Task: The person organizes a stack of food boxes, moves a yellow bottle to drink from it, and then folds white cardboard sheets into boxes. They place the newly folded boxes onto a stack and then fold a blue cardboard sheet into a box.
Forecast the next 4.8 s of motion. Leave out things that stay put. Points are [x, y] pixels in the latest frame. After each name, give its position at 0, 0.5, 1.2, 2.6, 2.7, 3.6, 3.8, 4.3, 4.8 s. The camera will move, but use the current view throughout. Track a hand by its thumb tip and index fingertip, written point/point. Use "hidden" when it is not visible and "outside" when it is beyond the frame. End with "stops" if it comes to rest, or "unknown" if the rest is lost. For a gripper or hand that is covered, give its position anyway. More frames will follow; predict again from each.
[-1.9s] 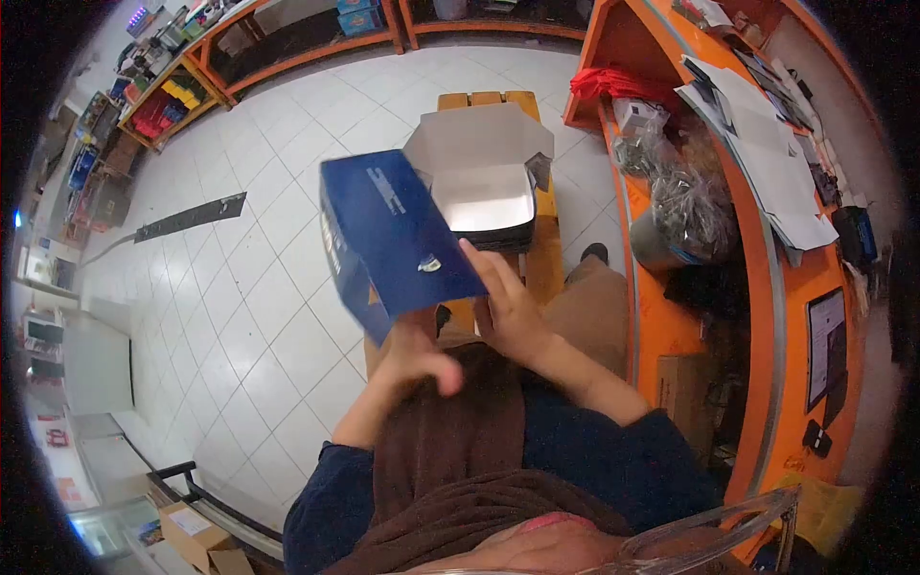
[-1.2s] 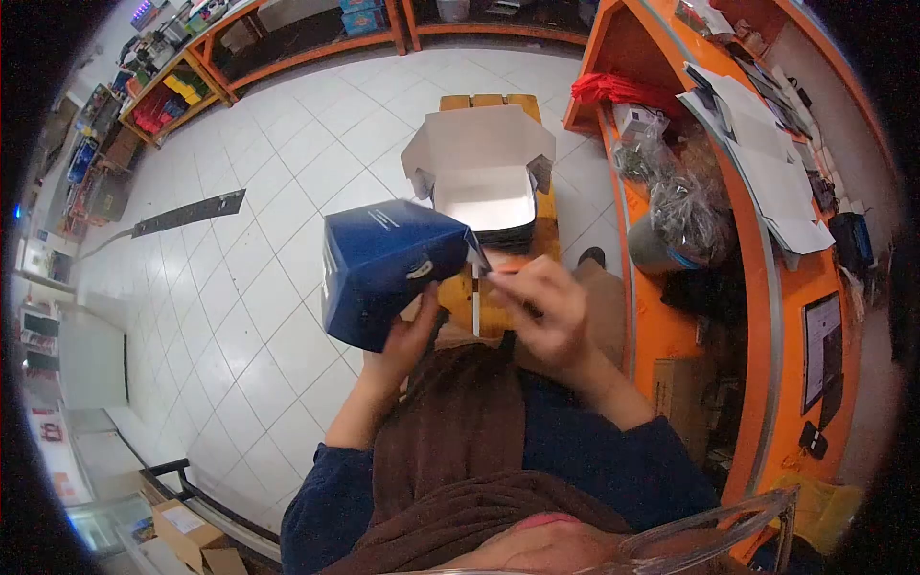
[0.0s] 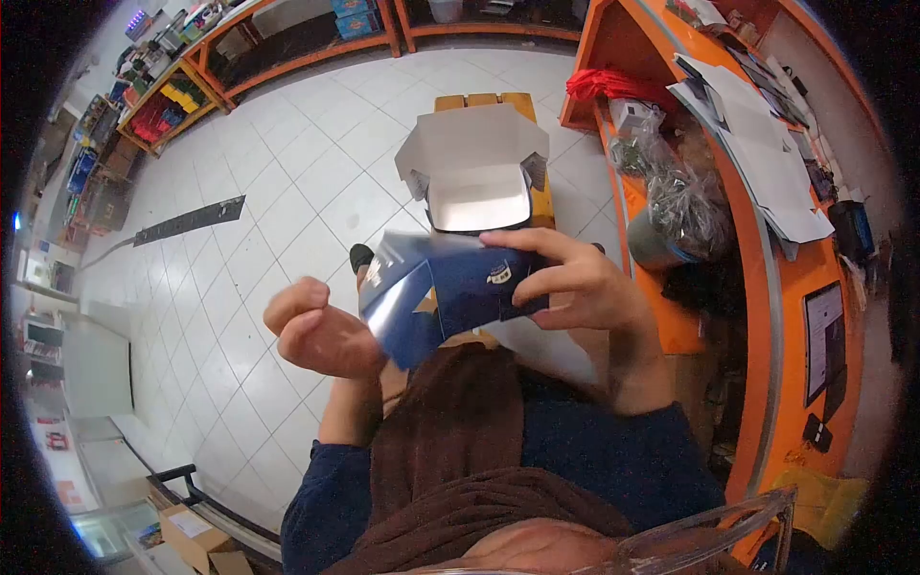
blue and white cardboard food box: [454, 290] [492, 292] [470, 170] stops
left hand: [385, 312]/[322, 304] [476, 340]/[485, 289] [407, 221]/[410, 209] [440, 228]/[430, 196] [440, 229]/[430, 197] [438, 218]/[436, 203] [441, 209]/[436, 181] [451, 216]/[432, 190] [448, 233]/[435, 215]
right hand: [536, 321]/[525, 303] [541, 313]/[526, 287] [512, 231]/[531, 196] [524, 225]/[530, 194] [524, 225]/[529, 196] [526, 208]/[525, 201] [522, 198]/[523, 178] [710, 133]/[729, 119] [748, 153]/[752, 160]

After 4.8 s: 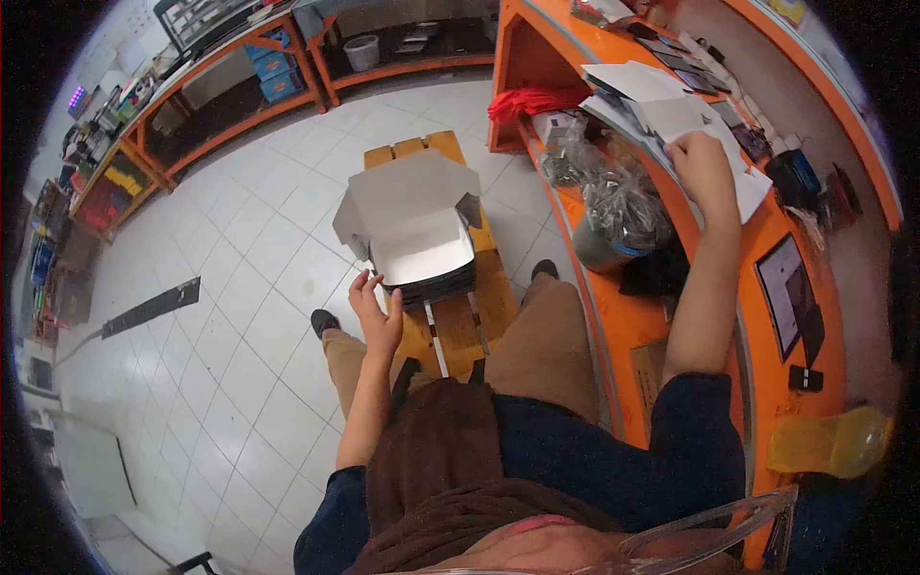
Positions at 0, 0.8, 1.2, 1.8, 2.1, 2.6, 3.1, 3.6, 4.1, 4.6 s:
blue and white cardboard food box: [693, 132] [380, 213] [344, 349] [381, 346] [385, 348] [407, 351] [399, 345] [348, 333] [365, 325] [383, 342]
left hand: [396, 292]/[381, 277] [367, 322]/[350, 299] [335, 371]/[330, 352] [377, 352]/[377, 331] [410, 360]/[383, 327] [394, 370]/[399, 350] [396, 364]/[396, 347] [362, 345]/[356, 330] [384, 351]/[366, 333] [407, 354]/[404, 349]
right hand: [668, 147]/[674, 152] [513, 268]/[530, 236] [436, 363]/[412, 347] [446, 371]/[421, 344] [442, 368]/[421, 346] [446, 363]/[437, 352] [452, 357]/[434, 346] [434, 378]/[422, 292] [447, 333]/[440, 290] [448, 361]/[433, 348]

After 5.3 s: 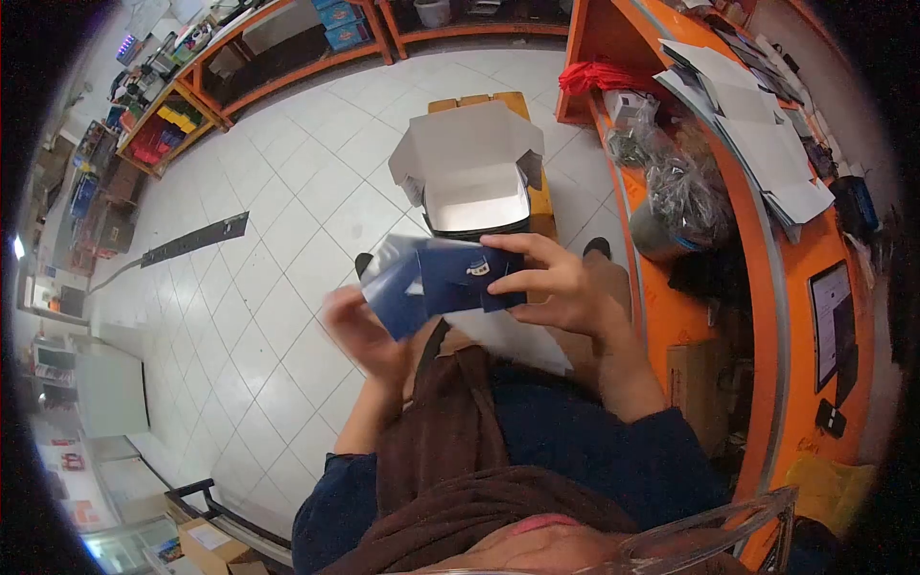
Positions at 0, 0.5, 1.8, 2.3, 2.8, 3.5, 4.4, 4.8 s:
blue and white cardboard food box: [450, 283] [468, 295] [472, 175] stops
blue and white cardboard food box: [756, 132] [756, 132] [756, 132] [756, 132] [756, 132] [756, 132] [775, 103] [758, 119]
left hand: [427, 311]/[368, 288] [455, 343]/[458, 301] [436, 238]/[423, 201] [436, 234]/[423, 193] [434, 232]/[430, 212] [434, 220]/[424, 198] [461, 254]/[458, 237] [491, 268]/[491, 254]
right hand: [512, 314]/[495, 293] [515, 314]/[497, 293] [521, 231]/[530, 185] [522, 224]/[524, 186] [526, 220]/[529, 203] [629, 142]/[646, 117] [790, 120]/[796, 124] [736, 130]/[749, 137]

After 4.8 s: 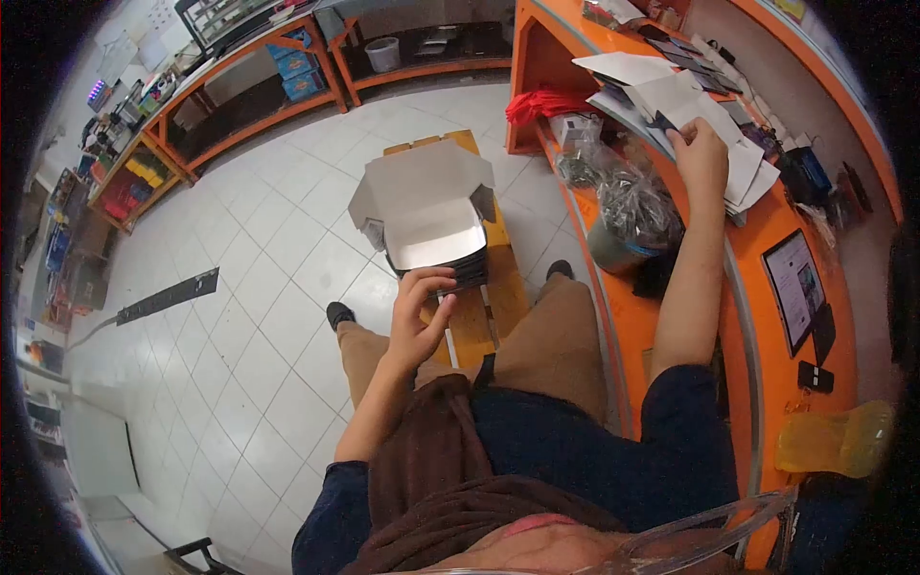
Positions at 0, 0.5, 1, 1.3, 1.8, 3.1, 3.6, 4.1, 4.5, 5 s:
blue and white cardboard food box: [690, 118] [692, 115] [689, 109] [611, 99] [387, 252] [368, 351] [378, 353] stops
left hand: [452, 298]/[450, 285] [448, 301]/[449, 290] [448, 300]/[448, 289] [457, 302]/[447, 261] [370, 338]/[359, 328] [388, 363]/[372, 338] [323, 360]/[291, 341] [372, 369]/[375, 355] [374, 360]/[374, 347] [374, 357]/[371, 344]
right hand: [667, 134]/[681, 137] [669, 124]/[676, 128] [688, 116]/[699, 106] [590, 199]/[580, 142] [487, 262]/[495, 232] [405, 369]/[393, 351] [430, 370]/[416, 358] [420, 358]/[407, 346] stops

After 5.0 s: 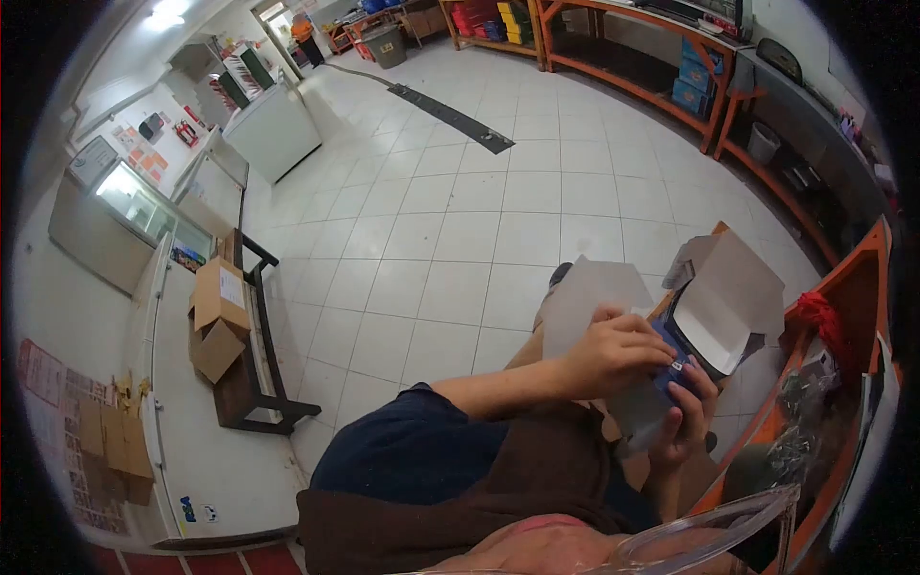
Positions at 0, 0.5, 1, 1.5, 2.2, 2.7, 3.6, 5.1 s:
blue and white cardboard food box: [632, 359] [624, 354] [634, 354] [636, 356] [560, 302] [562, 303] [598, 300] [564, 283]
left hand: [648, 367]/[664, 360] [652, 368]/[665, 360] [652, 372]/[673, 359] [648, 372]/[669, 358] [576, 318]/[598, 293] [580, 325]/[603, 290] [597, 383]/[606, 358] [582, 348]/[585, 333]
right hand: [679, 410]/[674, 386] [679, 403]/[671, 383] [691, 402]/[682, 382] [699, 400]/[690, 380] [609, 330]/[607, 316] [603, 332]/[602, 318] [645, 344]/[649, 331] [630, 352]/[638, 309]

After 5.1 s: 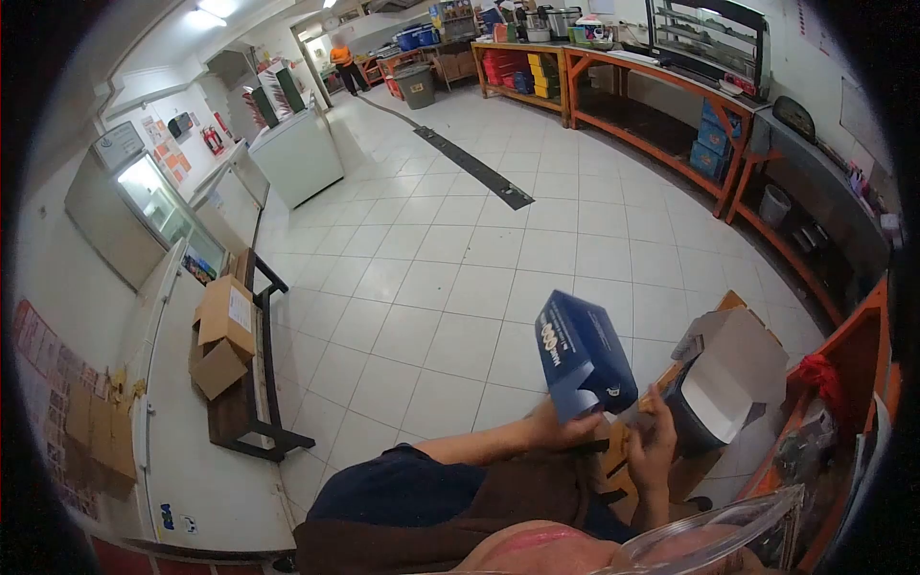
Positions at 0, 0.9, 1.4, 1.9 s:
blue and white cardboard food box: [584, 359] [592, 393] [593, 391] [607, 387]
left hand: [595, 421]/[599, 407] [607, 420]/[608, 400] [604, 436]/[613, 408] [614, 435]/[624, 417]
right hand: [639, 427]/[652, 388] [631, 441]/[634, 434] [629, 440]/[632, 431] [632, 444]/[647, 428]

